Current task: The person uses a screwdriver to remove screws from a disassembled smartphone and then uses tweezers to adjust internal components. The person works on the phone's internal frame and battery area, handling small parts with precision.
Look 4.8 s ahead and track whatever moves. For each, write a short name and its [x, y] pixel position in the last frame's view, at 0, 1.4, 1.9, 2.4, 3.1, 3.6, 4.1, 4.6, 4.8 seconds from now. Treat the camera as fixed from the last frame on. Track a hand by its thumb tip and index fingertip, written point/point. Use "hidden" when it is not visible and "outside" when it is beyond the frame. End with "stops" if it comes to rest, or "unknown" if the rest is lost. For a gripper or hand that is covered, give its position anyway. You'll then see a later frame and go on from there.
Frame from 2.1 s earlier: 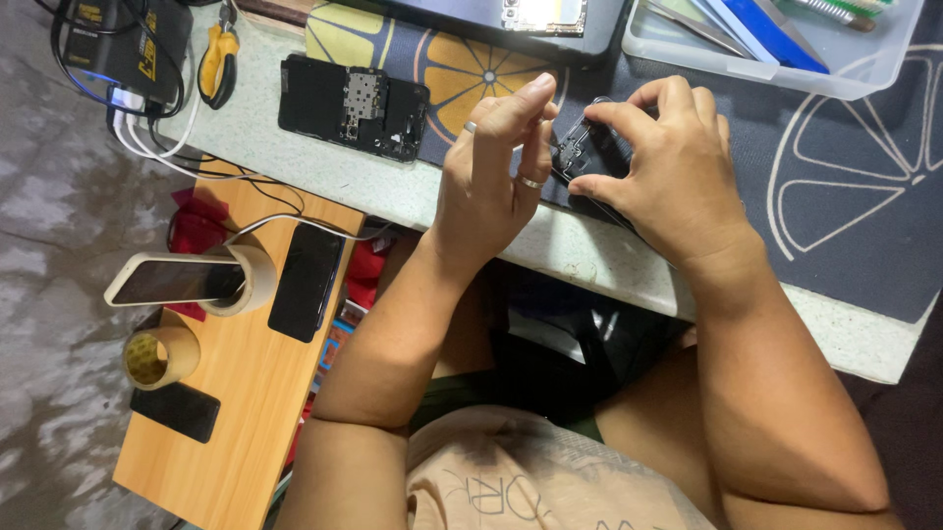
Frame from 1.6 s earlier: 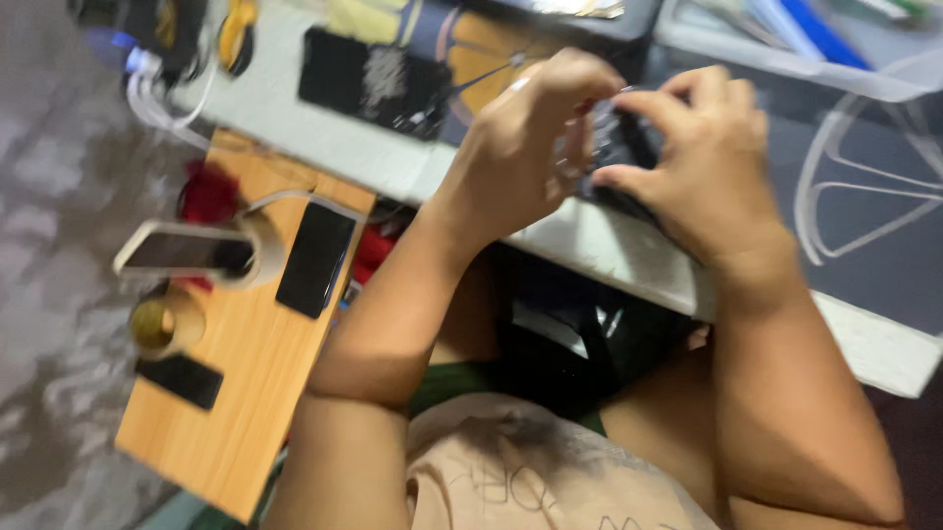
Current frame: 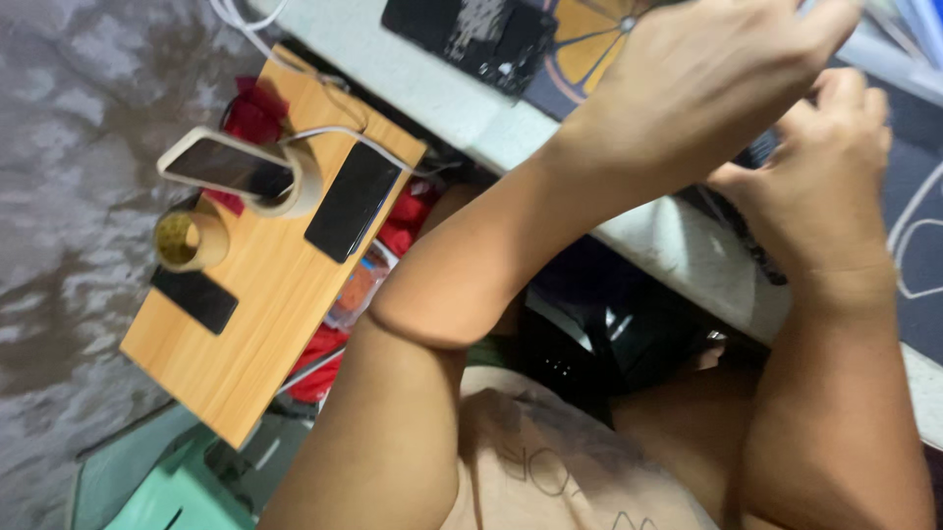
precision screwdriver with red cap: hidden [728, 87] hidden hidden [734, 68] [750, 74] [766, 80] stops
opened smartphone frame: [754, 191] [752, 185] [760, 184] [791, 194] [794, 188] [794, 183] [794, 183] [791, 180] [790, 176]
left hand: [778, 80]/[803, 43] [737, 83]/[767, 45] [741, 88]/[779, 47] [738, 85]/[759, 39] [730, 88]/[770, 34] [754, 83]/[785, 36] [754, 95]/[790, 55] [742, 91]/[783, 62] [742, 81]/[790, 56]
right hand: [704, 168]/[753, 114] [757, 125]/[761, 98] [736, 114]/[751, 116] [713, 95]/[723, 93] [700, 106]/[712, 103] [692, 131]/[717, 105] [694, 131]/[702, 122] [701, 133]/[706, 103] [697, 135]/[695, 115]

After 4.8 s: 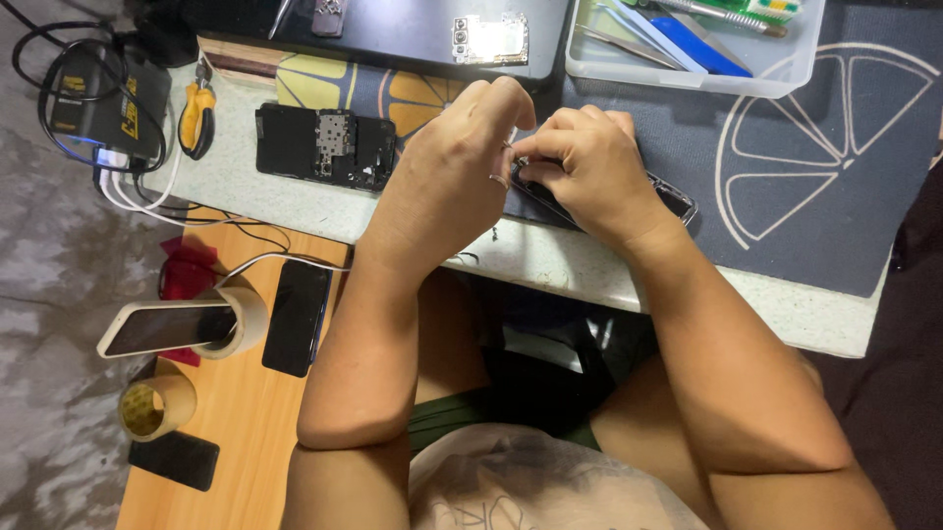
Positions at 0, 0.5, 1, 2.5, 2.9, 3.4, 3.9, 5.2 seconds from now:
precision screwdriver with red cap: [513, 134] [512, 133] [511, 136] [498, 139] [436, 167] [454, 185] [450, 188] [435, 176]
opened smartphone frame: [606, 181] [606, 181] [606, 186] [605, 191] [587, 192] [599, 195] [594, 194] [586, 198]
left hand: [504, 137]/[518, 115] [501, 139]/[516, 117] [504, 146]/[508, 116] [496, 139]/[495, 113] [431, 175]/[418, 176] [455, 193]/[440, 197] [446, 191]/[441, 186] [440, 175]/[413, 158]
right hand: [524, 172]/[515, 158] [523, 171]/[512, 160] [523, 170]/[527, 163] [508, 170]/[506, 147] [514, 192]/[514, 160] [520, 183]/[530, 177] [522, 164]/[533, 162] [533, 212]/[523, 179]

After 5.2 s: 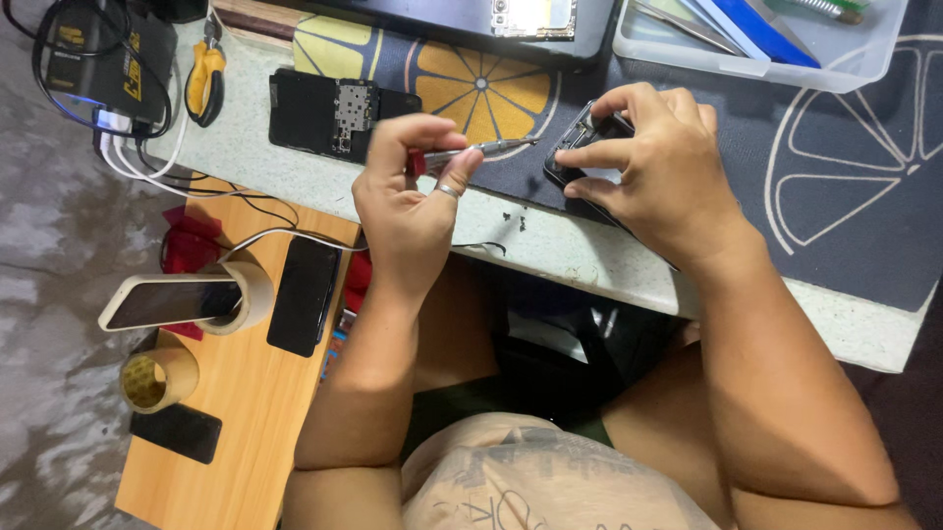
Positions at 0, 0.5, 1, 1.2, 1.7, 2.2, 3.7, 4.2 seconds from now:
precision screwdriver with red cap: [471, 152] [510, 144] [528, 135] [528, 135] [533, 136] [532, 135] [551, 126] [550, 116]
opened smartphone frame: [631, 183] [634, 183] [636, 181] [636, 182] [637, 184] [638, 182] [651, 181] [648, 180]
left hand: [477, 150]/[450, 130] [515, 138]/[513, 118] [533, 129]/[533, 106] [533, 129]/[534, 105] [536, 132]/[543, 108] [536, 132]/[541, 110] [552, 111]/[567, 76] [569, 92]/[553, 76]
right hand: [569, 195]/[563, 159] [572, 196]/[567, 155] [572, 196]/[573, 150] [572, 196]/[573, 149] [571, 197]/[572, 151] [571, 197]/[572, 151] [579, 194]/[570, 153] [575, 194]/[576, 144]

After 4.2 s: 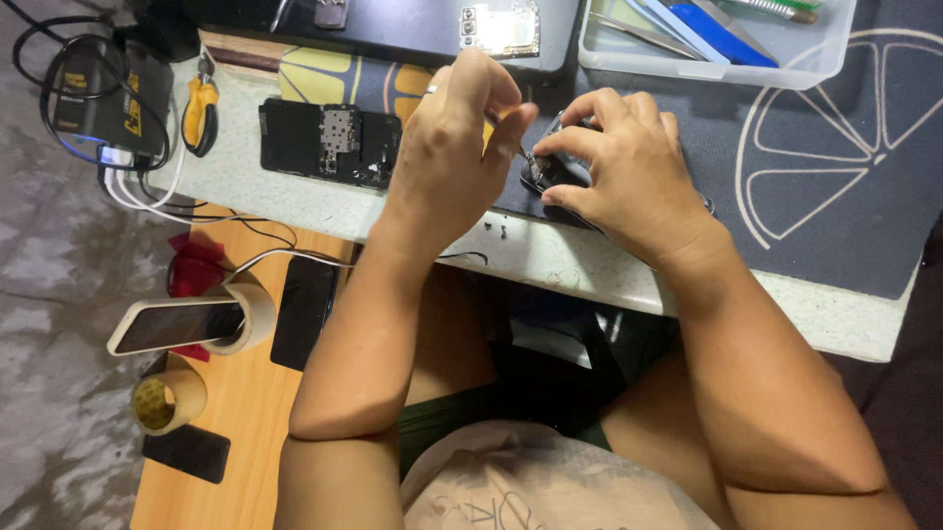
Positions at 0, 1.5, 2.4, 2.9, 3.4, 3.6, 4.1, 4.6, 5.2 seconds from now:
precision screwdriver with red cap: [505, 132] [468, 134] [476, 139] [479, 140] [478, 156] [487, 157] [499, 157] [504, 157] [536, 169]
left hand: [523, 109]/[502, 96] [462, 113]/[436, 96] [466, 113]/[439, 115] [469, 112]/[444, 111] [492, 151]/[464, 116] [505, 158]/[486, 124] [517, 156]/[503, 122] [520, 157]/[509, 122] [539, 170]/[553, 137]
right hand: [546, 203]/[543, 156] [544, 166]/[552, 149] [534, 158]/[564, 151] [529, 168]/[556, 140] [541, 211]/[548, 144] [542, 210]/[549, 145] [544, 210]/[550, 142] [543, 210]/[550, 142] [545, 209]/[558, 143]

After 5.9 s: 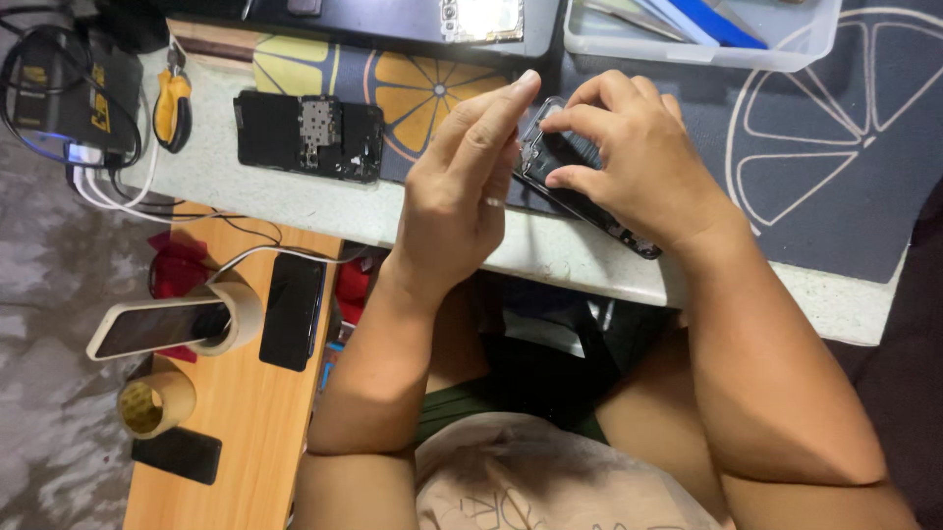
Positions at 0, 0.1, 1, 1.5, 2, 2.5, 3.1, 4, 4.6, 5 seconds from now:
precision screwdriver with red cap: hidden hidden [512, 134] [514, 138] [515, 141] [513, 141] [501, 137] [471, 136] [424, 129] [420, 131]
left hand: [517, 142]/[524, 92] [517, 133]/[520, 93] [532, 139]/[508, 101] [538, 153]/[529, 116] [523, 151]/[509, 104] [523, 149]/[503, 103] [519, 148]/[486, 104] [478, 137]/[424, 89] [409, 121]/[357, 89] [400, 124]/[350, 94]
right hand: [546, 186]/[546, 129] [549, 187]/[546, 132] [551, 185]/[548, 129] [556, 188]/[544, 131] [552, 193]/[540, 150] [549, 193]/[536, 158] [547, 194]/[538, 157] [550, 196]/[542, 155] [527, 170]/[533, 168] [523, 169]/[533, 167]

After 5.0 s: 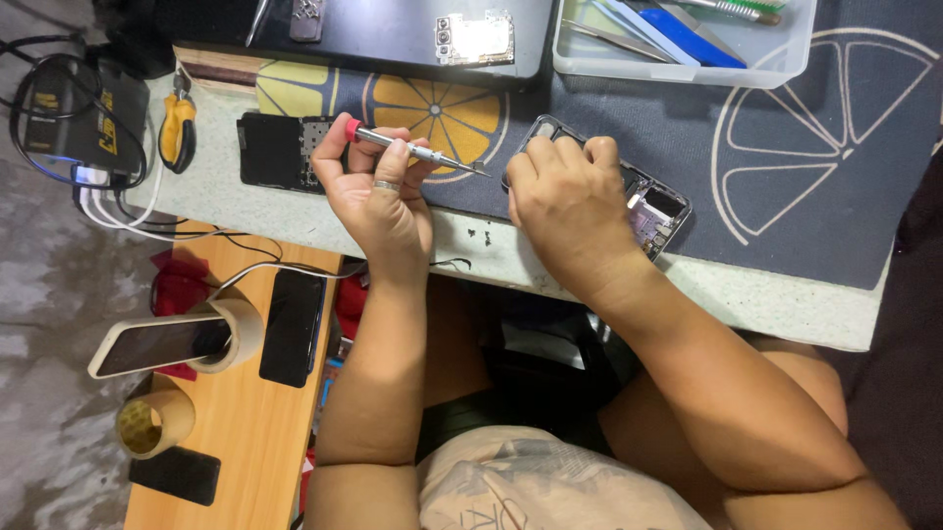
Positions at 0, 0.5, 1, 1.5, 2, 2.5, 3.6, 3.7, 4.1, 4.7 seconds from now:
precision screwdriver with red cap: [414, 150] [417, 150] [417, 153] [419, 152] [420, 153] [419, 153] [421, 157] [421, 156] [429, 157] [433, 161]
left hand: [395, 144]/[348, 116] [398, 145]/[350, 116] [397, 146]/[352, 118] [400, 147]/[353, 117] [402, 148]/[355, 118] [401, 148]/[356, 118] [402, 151]/[357, 120] [403, 150]/[357, 120] [417, 151]/[366, 120] [421, 152]/[372, 119]

